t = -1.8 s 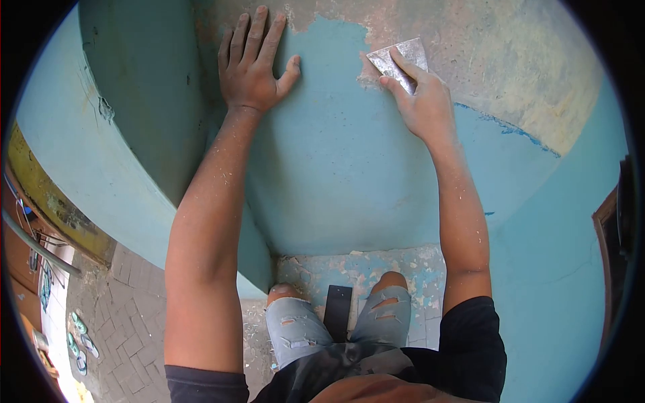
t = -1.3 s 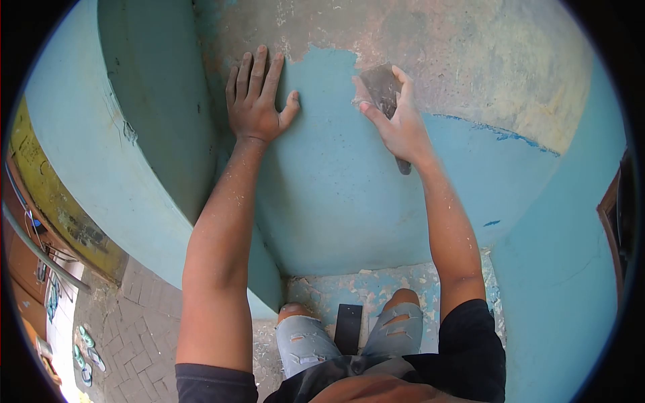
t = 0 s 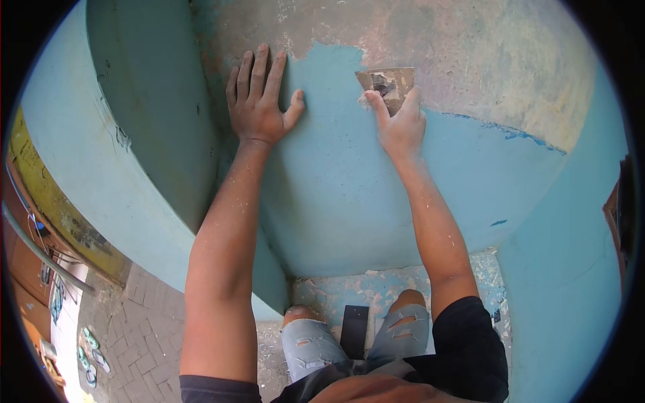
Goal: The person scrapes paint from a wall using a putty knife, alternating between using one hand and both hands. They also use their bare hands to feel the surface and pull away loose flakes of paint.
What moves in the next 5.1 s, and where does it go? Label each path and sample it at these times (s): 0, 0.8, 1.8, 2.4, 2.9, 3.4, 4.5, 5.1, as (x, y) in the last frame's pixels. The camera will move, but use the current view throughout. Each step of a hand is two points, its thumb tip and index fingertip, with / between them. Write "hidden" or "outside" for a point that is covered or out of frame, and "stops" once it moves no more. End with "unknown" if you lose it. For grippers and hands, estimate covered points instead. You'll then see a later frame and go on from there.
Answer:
metal putty knife: (391, 97) (399, 95) (399, 76) (394, 109) (393, 123) (391, 114) (389, 115) (385, 121)
right hand: (371, 91)/(401, 97) (378, 89)/(407, 97) (377, 73)/(408, 75) (380, 105)/(411, 80) (369, 124)/(381, 99) (369, 115)/(377, 94) (370, 123)/(375, 101) (367, 126)/(374, 103)

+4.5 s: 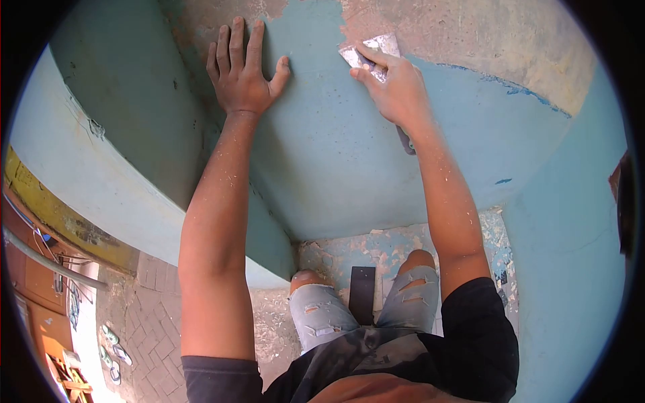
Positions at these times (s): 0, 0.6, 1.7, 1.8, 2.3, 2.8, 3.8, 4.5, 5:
metal putty knife: (378, 66) (375, 72) (379, 85) (366, 71) (382, 76) (371, 65) (373, 73) (325, 274) (326, 266)
left hand: (283, 57)/(264, 24) (287, 61)/(270, 27) (289, 65)/(272, 30) (290, 66)/(272, 30) (289, 68)/(273, 31) (290, 69)/(274, 33) (291, 69)/(276, 33) (278, 65)/(270, 30) (277, 66)/(269, 33)
right hand: (358, 75)/(362, 53) (355, 79)/(362, 55) (354, 83)/(359, 61) (348, 79)/(353, 57) (352, 75)/(359, 55) (349, 68)/(358, 48) (348, 85)/(371, 38) (332, 274)/(330, 268) (330, 265)/(330, 261)

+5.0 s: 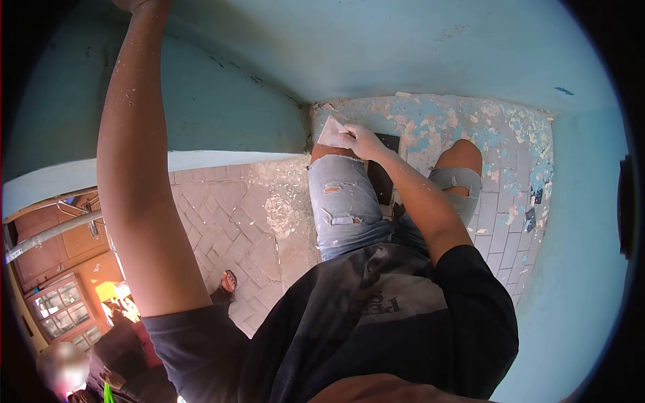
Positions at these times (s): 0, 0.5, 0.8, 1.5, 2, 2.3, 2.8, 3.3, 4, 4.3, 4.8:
metal putty knife: (339, 135) (358, 124) (370, 118) hidden hidden hidden hidden hidden hidden hidden hidden

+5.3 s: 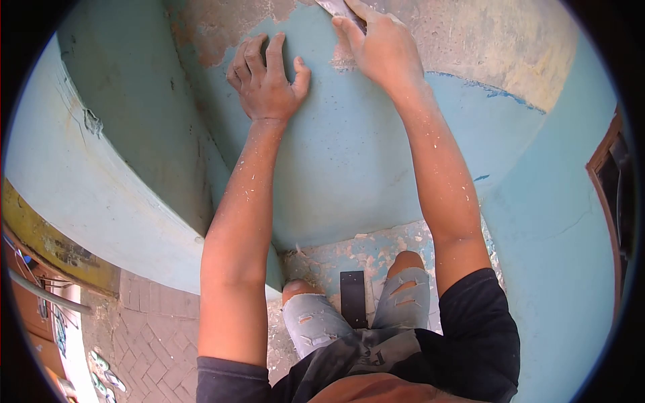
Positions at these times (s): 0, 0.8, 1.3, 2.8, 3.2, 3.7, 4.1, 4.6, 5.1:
metal putty knife: (345, 10) (370, 36) (387, 28) (372, 37) (384, 27) (377, 28) (370, 31) (359, 50) (371, 275)
left hand: (297, 62)/(284, 38) (295, 64)/(283, 39) (295, 65)/(283, 39) (295, 65)/(282, 39) (295, 64)/(282, 40) (294, 64)/(282, 40) (295, 64)/(282, 39) (297, 64)/(284, 38) (322, 72)/(318, 36)
right hand: (346, 23)/(358, 1) (348, 34)/(369, 6) (361, 24)/(396, 28) (347, 33)/(384, 37) (352, 28)/(390, 33) (349, 26)/(386, 31) (341, 30)/(378, 34) (334, 54)/(366, 57) (370, 245)/(365, 253)

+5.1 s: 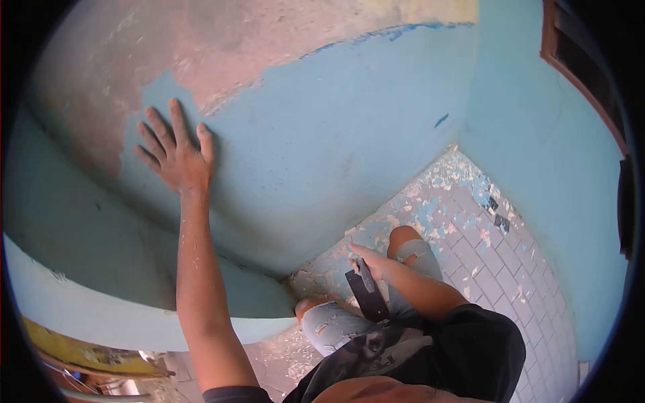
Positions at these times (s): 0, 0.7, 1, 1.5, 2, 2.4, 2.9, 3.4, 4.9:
metal putty knife: (363, 269) (370, 275) (372, 275) (377, 272) (378, 270) (378, 271) (381, 263) (303, 117) (205, 92)
left hand: (200, 125)/(175, 100) (277, 104)/(278, 67) (279, 109)/(284, 72) (300, 79)/(299, 57) (304, 85)/(304, 59) (297, 92)/(299, 63) (233, 99)/(246, 66) (179, 102)/(176, 65) (128, 126)/(102, 115)
right hand: (348, 242)/(349, 250) (364, 264)/(360, 276) (365, 260)/(361, 273) (372, 258)/(370, 274) (372, 258)/(373, 275) (374, 257)/(371, 275) (376, 250)/(372, 248) (303, 141)/(311, 103) (217, 113)/(203, 94)

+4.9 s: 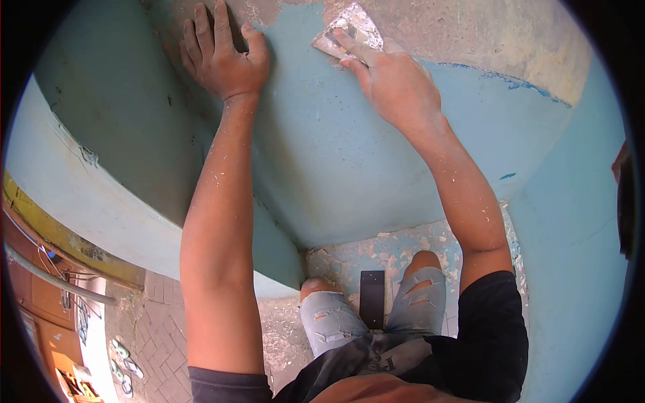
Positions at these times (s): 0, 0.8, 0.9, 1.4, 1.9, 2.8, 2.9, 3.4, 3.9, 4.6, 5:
metal putty knife: (353, 40) (368, 40) (367, 35) (368, 38) (371, 44) (334, 28) (342, 21) (375, 4) (378, 3) (358, 25) (370, 16)
left hand: (247, 28)/(224, 2) (264, 73)/(232, 44) (268, 76)/(234, 47) (273, 85)/(235, 58) (276, 89)/(238, 61) unknown
right hand: (356, 67)/(348, 41) (365, 58)/(355, 35) (367, 56)/(358, 34) (366, 62)/(357, 38) (363, 64)/(355, 41) (330, 44)/(334, 10) (330, 37)/(342, 0) (358, 13)/outside (348, 16)/outside (341, 29)/outside (347, 31)/outside

